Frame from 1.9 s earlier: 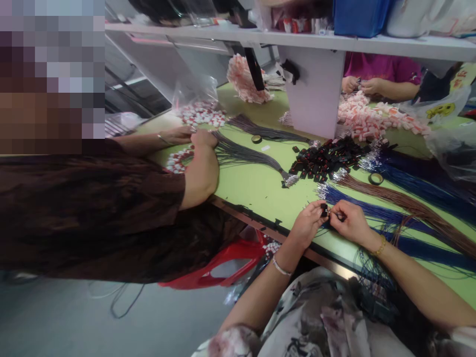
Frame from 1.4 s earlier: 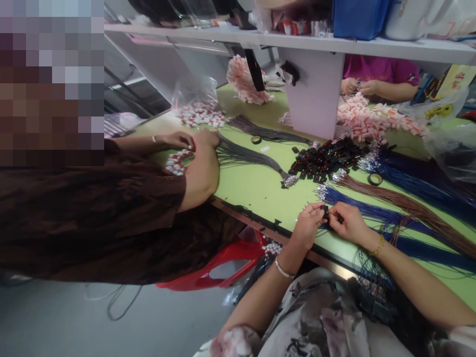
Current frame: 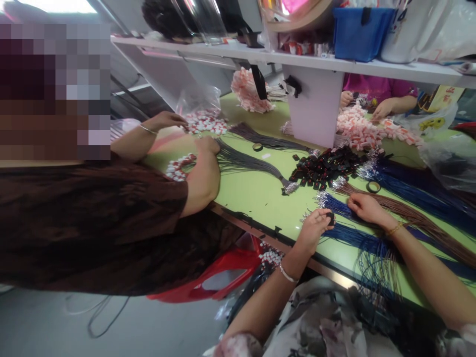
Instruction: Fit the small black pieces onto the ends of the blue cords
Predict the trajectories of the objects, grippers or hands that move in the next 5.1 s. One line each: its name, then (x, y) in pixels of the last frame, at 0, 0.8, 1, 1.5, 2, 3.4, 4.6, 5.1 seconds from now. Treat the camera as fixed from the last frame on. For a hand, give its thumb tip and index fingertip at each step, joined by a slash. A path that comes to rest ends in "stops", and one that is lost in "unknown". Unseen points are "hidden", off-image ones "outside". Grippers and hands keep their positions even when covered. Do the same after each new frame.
small black connector piece: (330, 218) (330, 218) (329, 218) (329, 219) (329, 220) (337, 215) (341, 217) hidden
left hand: (333, 217)/(330, 214) (332, 218)/(329, 214) (330, 218)/(328, 213) (331, 219)/(328, 213) (332, 218)/(329, 214) (339, 214)/(337, 208) (344, 217)/(340, 212) (395, 313)/(415, 307)
right hand: (351, 205)/(352, 209) (334, 203)/(335, 206) (340, 218)/(341, 222) (339, 223)/(341, 228) (336, 221)/(337, 226) (348, 214)/(350, 218) (348, 218)/(349, 223) (334, 225)/(335, 225)

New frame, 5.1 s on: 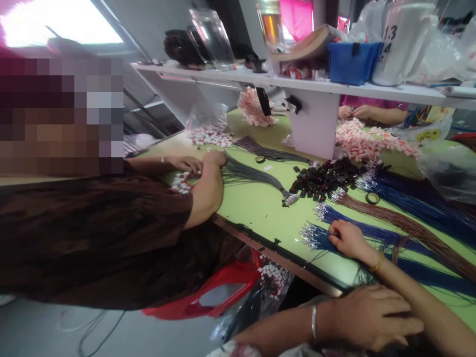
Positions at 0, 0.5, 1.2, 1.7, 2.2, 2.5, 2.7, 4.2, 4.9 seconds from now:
small black connector piece: hidden hidden (310, 213) (320, 222) (322, 223) (322, 224) (320, 223) (322, 226) (326, 224)
left hand: (396, 333)/(417, 327) (304, 195)/(303, 195) (311, 213)/(308, 207) (319, 221)/(320, 215) (322, 224)/(321, 217) (323, 221)/(321, 216) (320, 220)/(320, 216) (324, 224)/(321, 216) (326, 224)/(325, 219)
right hand: (333, 237)/(334, 237) (333, 232)/(333, 239) (324, 221)/(326, 225) (329, 225)/(333, 231) (327, 225)/(332, 232) (329, 225)/(331, 231) (331, 225)/(333, 230) (340, 217)/(341, 218) (330, 209)/(330, 211)

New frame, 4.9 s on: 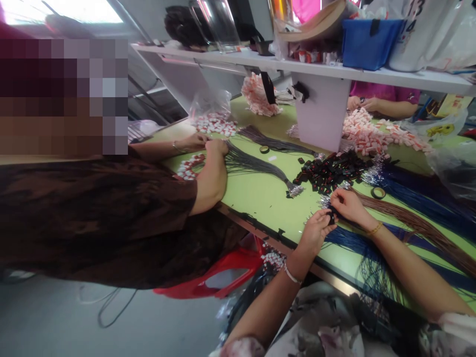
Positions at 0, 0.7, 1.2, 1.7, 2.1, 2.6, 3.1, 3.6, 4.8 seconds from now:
small black connector piece: (331, 217) (331, 218) (332, 221) (337, 221) (339, 221) (340, 220) (339, 219) (339, 219) hidden
left hand: (332, 217)/(330, 212) (330, 218)/(331, 212) (335, 220)/(333, 215) (338, 220)/(335, 216) (342, 217)/(340, 215) (341, 218)/(339, 216) (338, 217)/(337, 213) (338, 219)/(337, 214) (394, 322)/(411, 323)
right hand: (335, 202)/(335, 205) (339, 223)/(343, 226) (338, 224)/(338, 227) (343, 215)/(343, 220) (359, 198)/(359, 200) (345, 194)/(345, 197) (346, 214)/(347, 218) (346, 221)/(349, 226) (344, 223)/(347, 227)

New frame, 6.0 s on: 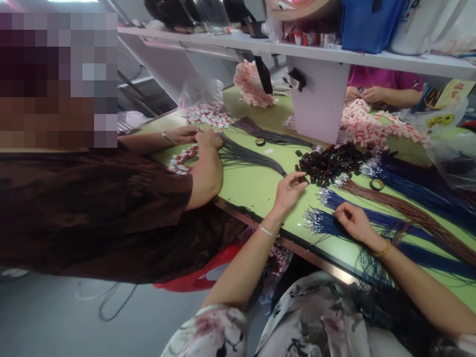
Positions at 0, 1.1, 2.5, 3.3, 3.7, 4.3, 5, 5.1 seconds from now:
small black connector piece: hidden (330, 215) (334, 213) (334, 215) (336, 218) (340, 214) stops
right hand: (338, 214)/(339, 218) (338, 222)/(342, 227) (334, 196)/(335, 199) (344, 219)/(346, 223) (342, 220)/(343, 224) (360, 197)/(361, 200) (352, 191)/(355, 194) (351, 190)/(354, 192)

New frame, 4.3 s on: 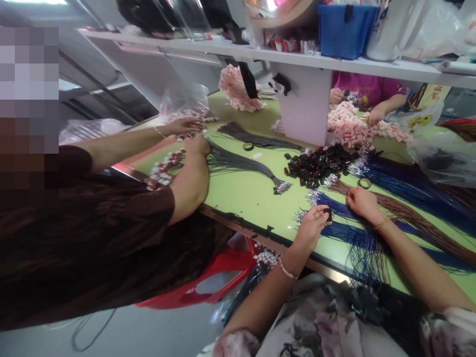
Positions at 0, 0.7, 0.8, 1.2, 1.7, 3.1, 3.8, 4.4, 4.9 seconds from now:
left hand: (331, 214)/(327, 210) (330, 214)/(327, 210) (330, 214)/(327, 210) (330, 215)/(327, 211) (327, 215)/(324, 210) (329, 217)/(326, 212) (393, 321)/(406, 325) (305, 183)/(305, 182) (301, 196)/(301, 186)
right hand: (349, 197)/(350, 199) (340, 191)/(344, 194) (340, 190)/(343, 193) (338, 178)/(340, 182) (335, 210)/(337, 214) (334, 216)/(335, 221) (329, 220)/(331, 222) stops

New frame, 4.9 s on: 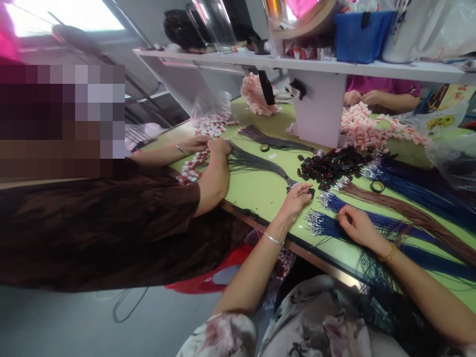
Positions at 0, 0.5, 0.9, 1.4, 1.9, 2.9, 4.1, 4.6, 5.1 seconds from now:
small black connector piece: (311, 192) (324, 208) (324, 211) (329, 216) (330, 219) (329, 225) (335, 218) (336, 220) (336, 222)
left hand: (313, 196)/(313, 187) (324, 213)/(323, 204) (327, 216)/(325, 208) (329, 216)/(331, 208) (331, 219)/(330, 212) (331, 224)/(328, 218) (335, 217)/(333, 212) (335, 220)/(334, 214) (339, 222)/(335, 218)
right hand: (341, 218)/(342, 223) (335, 218)/(335, 218) (337, 217)/(338, 222) (338, 222)/(343, 230) (339, 224)/(342, 231) (350, 204)/(351, 206) (344, 219)/(347, 222) (345, 223)/(348, 227) (343, 225)/(345, 229)

